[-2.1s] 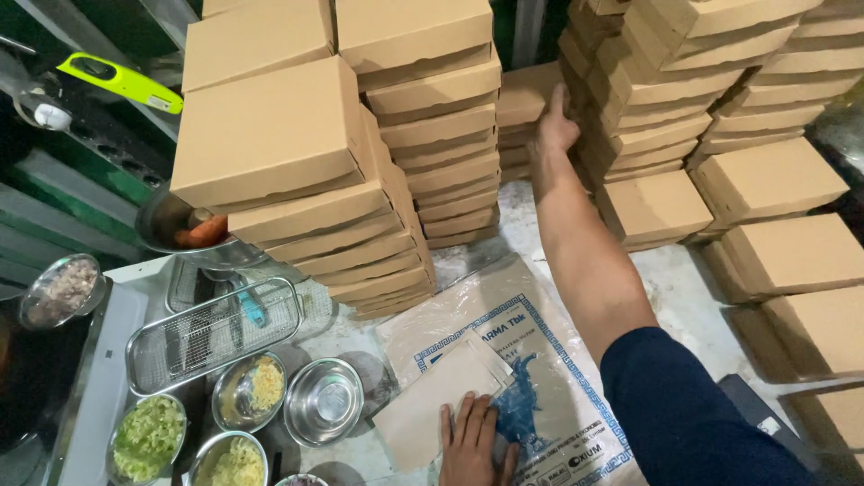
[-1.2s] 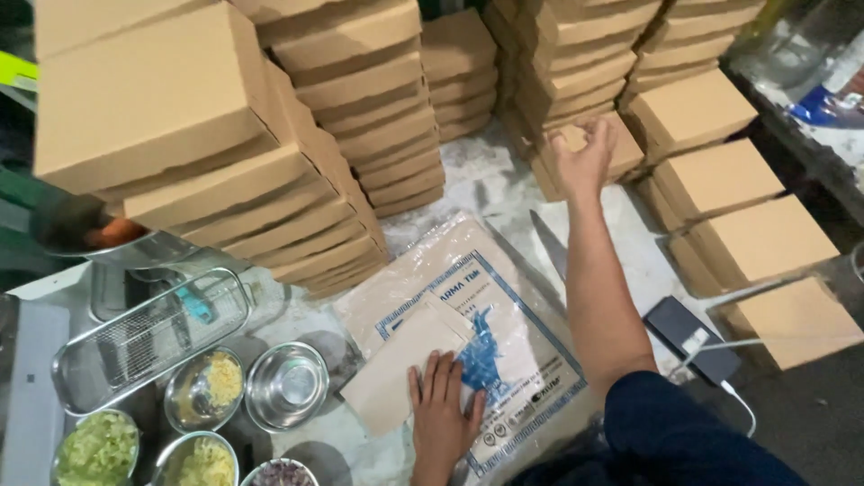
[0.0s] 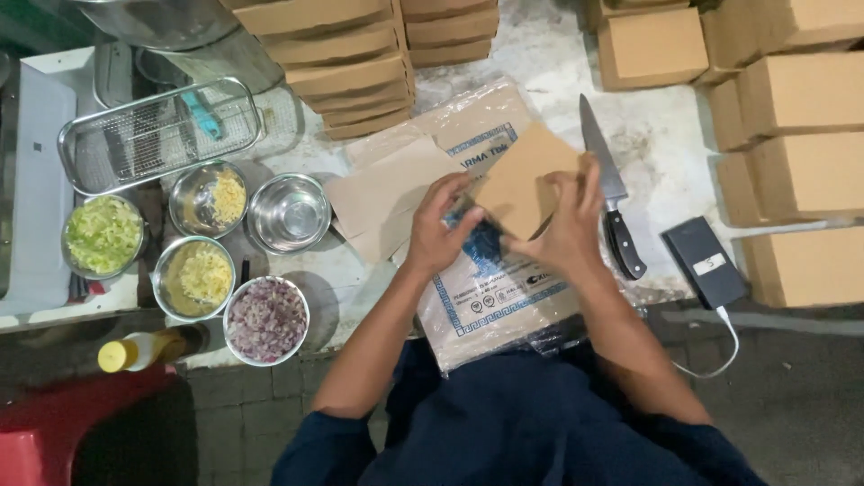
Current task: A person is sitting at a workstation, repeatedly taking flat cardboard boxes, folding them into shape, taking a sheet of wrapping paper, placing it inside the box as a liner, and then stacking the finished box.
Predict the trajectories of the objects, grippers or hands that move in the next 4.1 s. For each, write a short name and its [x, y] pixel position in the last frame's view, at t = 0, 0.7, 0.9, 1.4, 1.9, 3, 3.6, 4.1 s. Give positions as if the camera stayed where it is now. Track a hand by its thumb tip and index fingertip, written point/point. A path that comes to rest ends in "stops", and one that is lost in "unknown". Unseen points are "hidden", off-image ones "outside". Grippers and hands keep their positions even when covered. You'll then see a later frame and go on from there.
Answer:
brown cardboard box: [527, 182] [532, 206] [530, 199] [532, 200] [533, 199] [532, 195] stops
sheet of wrapping paper: [387, 197] [387, 197] [387, 197] [397, 195] [401, 192] [538, 232] [523, 233] [527, 232]
left hand: [485, 211]/[470, 179] [477, 154]/[492, 154] [479, 121]/[479, 121] [423, 176]/[411, 146] [377, 162]/[382, 157] [531, 281]/[510, 262] [502, 284]/[497, 260] [491, 163]/[468, 136]
right hand: [505, 247]/[549, 184] [562, 256]/[588, 229] [560, 271]/[587, 245] [557, 269]/[594, 245] [571, 264]/[590, 246] [568, 254]/[596, 216] [538, 260]/[565, 250] [543, 283]/[579, 226]

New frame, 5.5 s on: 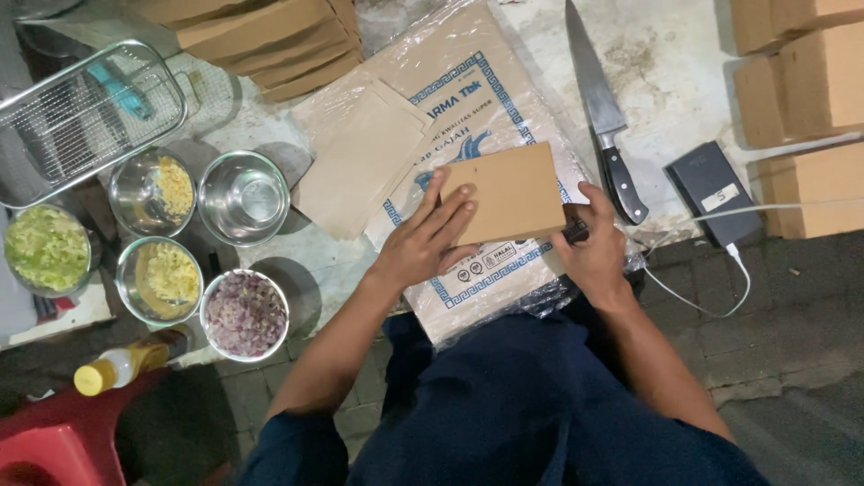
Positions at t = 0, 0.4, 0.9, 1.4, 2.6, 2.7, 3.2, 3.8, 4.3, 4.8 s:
brown cardboard box: [504, 194] [501, 191] [498, 193] [523, 106] outside outside outside outside outside outside
left hand: [482, 249]/[477, 204] [485, 243]/[483, 209] [481, 243]/[487, 213] [480, 233]/[435, 165] [506, 242]/[490, 203] stops
right hand: [554, 227]/[586, 185] [550, 227]/[571, 193] [560, 228]/[575, 199] [588, 122]/[606, 104] outside outside outside outside outside outside

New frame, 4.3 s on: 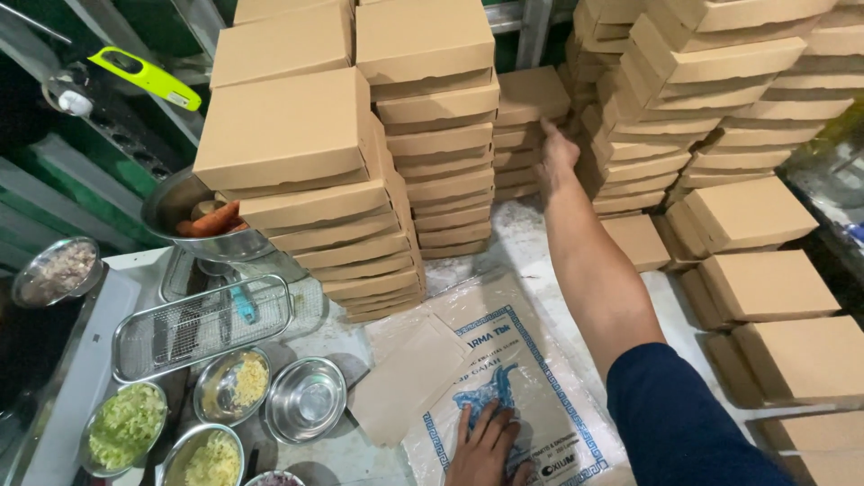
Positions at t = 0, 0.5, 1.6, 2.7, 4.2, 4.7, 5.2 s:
brown cardboard box: [636, 242] [636, 242] [607, 259] [532, 381] [529, 359] [538, 367] [531, 375]
sheet of wrapping paper: [408, 379] [408, 379] [408, 379] [408, 379] [506, 423] [558, 423] [534, 419]
left hand: [535, 466]/[518, 427] [533, 465]/[519, 424] outside/[460, 485] [489, 295]/[482, 290] [481, 398]/[479, 384] [539, 402]/[538, 392] [513, 480]/[503, 458]
right hand: [544, 117]/[550, 136] [542, 131]/[559, 116] [592, 270]/[639, 255] [567, 444]/[589, 411] [568, 455]/[592, 411] [585, 463]/[585, 430] [563, 450]/[583, 438]

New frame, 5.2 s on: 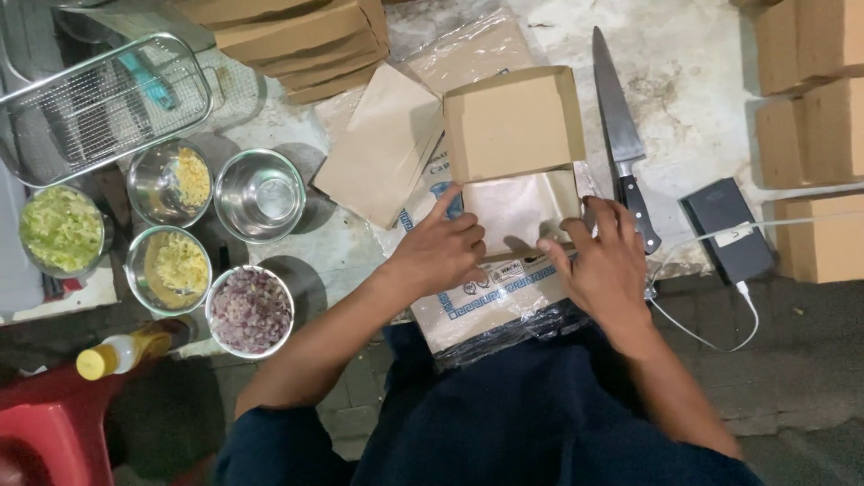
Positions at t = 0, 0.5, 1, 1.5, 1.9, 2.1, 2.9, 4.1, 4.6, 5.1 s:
brown cardboard box: [516, 162] [510, 160] [510, 165] [523, 206] [518, 209] [515, 210] [558, 62] outside stops
brown cardboard box: outside outside outside outside outside outside outside outside outside [574, 109]
left hand: [485, 271]/[476, 251] [481, 251]/[481, 241] [478, 204]/[456, 191] [460, 205]/[473, 161] [458, 232]/[483, 216] [476, 270]/[485, 216] [502, 234]/[471, 175] [486, 264]/[473, 229] [487, 267]/[474, 229] [520, 270]/[519, 216]
right hand: [541, 243]/[566, 229] [536, 240]/[565, 202] [542, 262]/[590, 193] [548, 248]/[604, 195] [557, 248]/[615, 200] [546, 261]/[569, 223] [612, 93]/[620, 88] outside outside [540, 197]/[626, 84]

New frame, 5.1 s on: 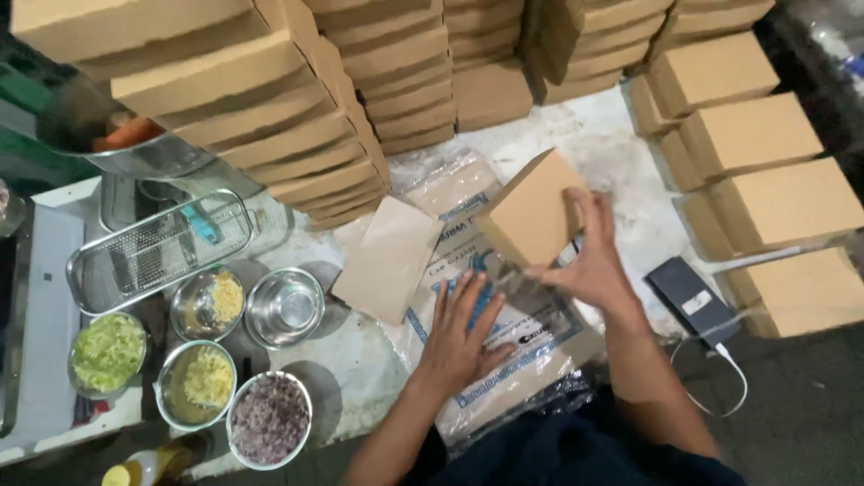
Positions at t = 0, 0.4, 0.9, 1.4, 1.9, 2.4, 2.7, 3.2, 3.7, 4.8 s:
brown cardboard box: [536, 211] [507, 269] [507, 269] [505, 249] [496, 245] [495, 248] [495, 250] [484, 222] [494, 239] [489, 247]
sheet of wrapping paper: [386, 259] [386, 259] [386, 259] [386, 259] [386, 255] [384, 257] [375, 264] [513, 276] [507, 285] [503, 286]
left hand: [516, 342]/[506, 294] [502, 316]/[507, 295] [498, 306]/[505, 287] [462, 182]/[458, 184] [376, 257]/[354, 238] [370, 267]/[350, 249] [354, 260]/[352, 255] [489, 261]/[486, 258] [499, 266]/[490, 258] [445, 234]/[409, 223]
right hand: [520, 278]/[566, 190] [528, 327]/[569, 267] [539, 300]/[559, 268] [546, 301]/[561, 274] [544, 294]/[561, 274] [549, 297]/[562, 278] [549, 299]/[562, 279] [564, 301]/[569, 277] [538, 294]/[544, 273] [538, 303]/[536, 273]

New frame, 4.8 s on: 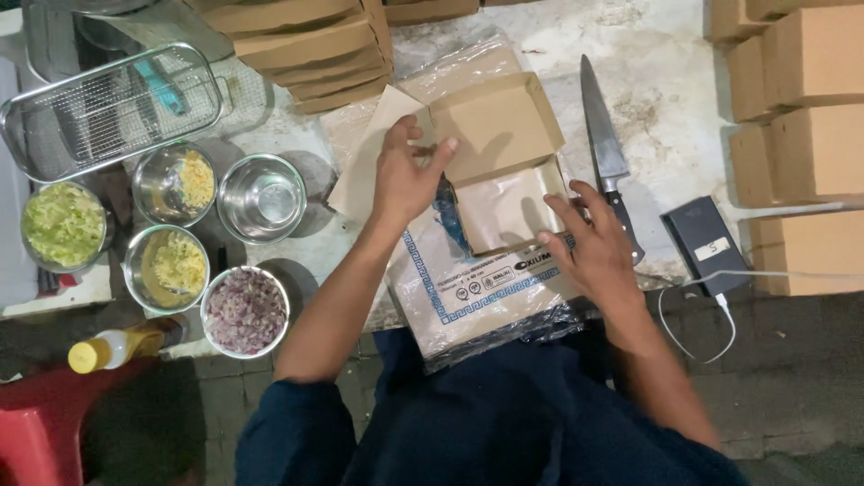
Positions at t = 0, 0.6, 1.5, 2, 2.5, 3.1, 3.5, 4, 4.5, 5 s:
brown cardboard box: [502, 162] [509, 182] [513, 210] [507, 190] outside outside stops
brown cardboard box: outside outside outside outside outside outside outside outside [512, 199] [485, 276]
left hand: [452, 140]/[411, 121] [447, 186]/[439, 134] [490, 258]/[499, 239] [487, 240]/[491, 220] [500, 246]/[491, 210] [499, 244]/[494, 216] [500, 246]/[495, 218] [500, 248]/[495, 221] [507, 249]/[512, 192] [497, 191]/[481, 176]
right hand: [543, 233]/[549, 199] [554, 243]/[577, 204] [562, 247]/[599, 208] [547, 214]/[571, 184] outside outside outside outside [503, 242]/[561, 153] [545, 245]/[579, 206]

